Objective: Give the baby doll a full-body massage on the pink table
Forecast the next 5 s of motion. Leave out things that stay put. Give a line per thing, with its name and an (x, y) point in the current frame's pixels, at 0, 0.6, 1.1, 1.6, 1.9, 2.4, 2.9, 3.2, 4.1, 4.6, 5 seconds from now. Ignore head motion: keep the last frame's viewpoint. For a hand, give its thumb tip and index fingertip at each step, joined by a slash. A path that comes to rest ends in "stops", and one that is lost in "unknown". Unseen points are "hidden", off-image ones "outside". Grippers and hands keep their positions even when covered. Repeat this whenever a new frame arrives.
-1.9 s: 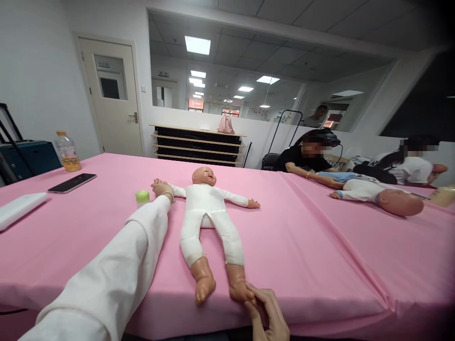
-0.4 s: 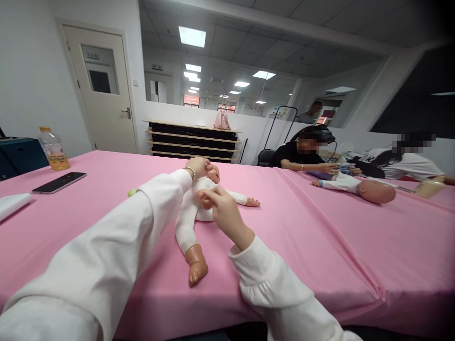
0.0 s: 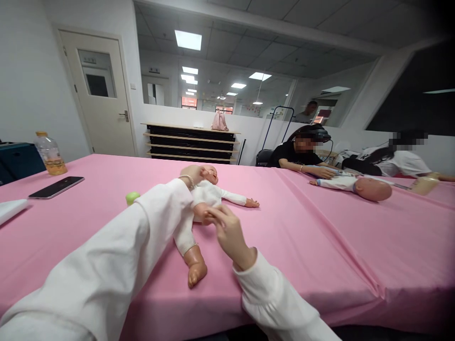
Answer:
left hand: (207, 176)/(204, 174) (187, 166)/(185, 164) (190, 174)/(191, 171) (159, 187)/(154, 186) (170, 193)/(164, 182) (204, 291)/(209, 273) (166, 294)/(170, 278) (177, 290)/(178, 276) unknown
right hand: (214, 216)/(202, 214) (251, 219)/(241, 214) (232, 224)/(226, 221) (241, 294)/(237, 282) (252, 274)/(248, 256) (227, 212)/(224, 210) (243, 191)/(241, 186) (249, 191)/(246, 189) (228, 180)/(226, 177) (247, 183)/(243, 180) (208, 187)/(207, 183)

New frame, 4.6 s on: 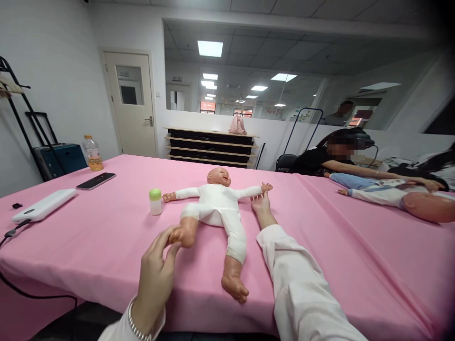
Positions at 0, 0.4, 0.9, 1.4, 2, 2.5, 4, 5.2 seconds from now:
left hand: (180, 241)/(182, 230) (240, 222)/(246, 224) (178, 266)/(181, 253) (234, 221)/(242, 224) (176, 240)/(177, 233) (239, 213)/(243, 217) (189, 266)/(192, 249) (213, 207)/(216, 201)
right hand: (265, 189)/(261, 185) (223, 189)/(223, 186) (264, 193)/(260, 189) (220, 189)/(219, 187) (262, 190)/(257, 187) (227, 189)/(227, 186) (257, 189)/(258, 188) (237, 205)/(237, 201)

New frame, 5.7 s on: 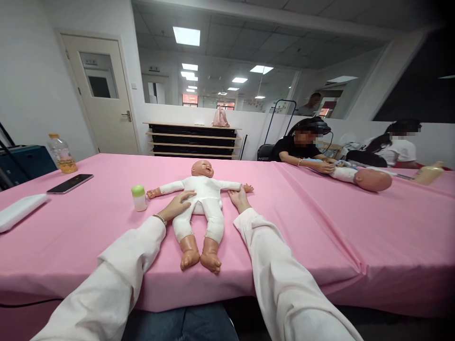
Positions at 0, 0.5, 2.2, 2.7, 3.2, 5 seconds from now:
left hand: (191, 203)/(197, 194) (236, 183)/(234, 178) (188, 177)/(185, 170) (162, 191)/(159, 189) (169, 187)/(164, 180) unknown
right hand: (238, 183)/(232, 182) (243, 179)/(242, 180) (252, 188)/(255, 188) (226, 177)/(224, 171) (158, 180)/(157, 185) (193, 278)/(175, 260)

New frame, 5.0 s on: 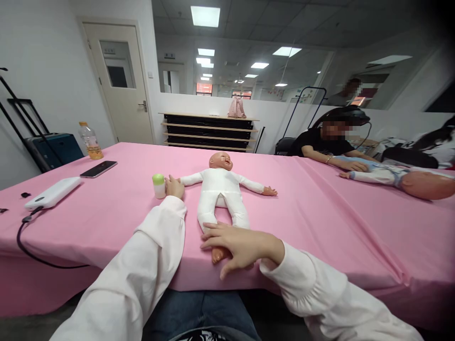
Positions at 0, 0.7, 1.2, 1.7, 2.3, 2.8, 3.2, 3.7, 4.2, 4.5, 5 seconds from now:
right hand: (218, 270)/(200, 250) (208, 229)/(207, 215) (208, 233)/(199, 216) (215, 226)/(204, 213) (234, 243)/(236, 222) (261, 217)/(270, 209) (258, 214)/(257, 209) (239, 222)/(252, 201) (255, 218)/(254, 203) (258, 218)/(253, 203) (248, 220)/(251, 203)

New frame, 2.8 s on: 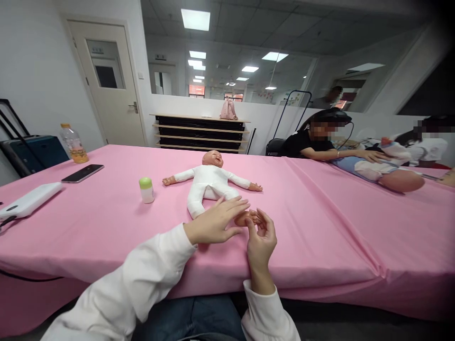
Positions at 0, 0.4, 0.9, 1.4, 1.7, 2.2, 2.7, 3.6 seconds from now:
left hand: (242, 231)/(251, 206) (243, 228)/(249, 209) (238, 206)/(242, 210) (244, 222)/(247, 208) (244, 222)/(245, 214) (242, 216)/(243, 218) (243, 217)/(243, 218) (217, 190)/(220, 193)
right hand: (249, 217)/(257, 209) (245, 215)/(244, 209) (227, 223)/(239, 202) (242, 218)/(242, 203) (245, 218)/(241, 204) (236, 220)/(239, 203) (239, 220)/(238, 204) (234, 219)/(235, 208)

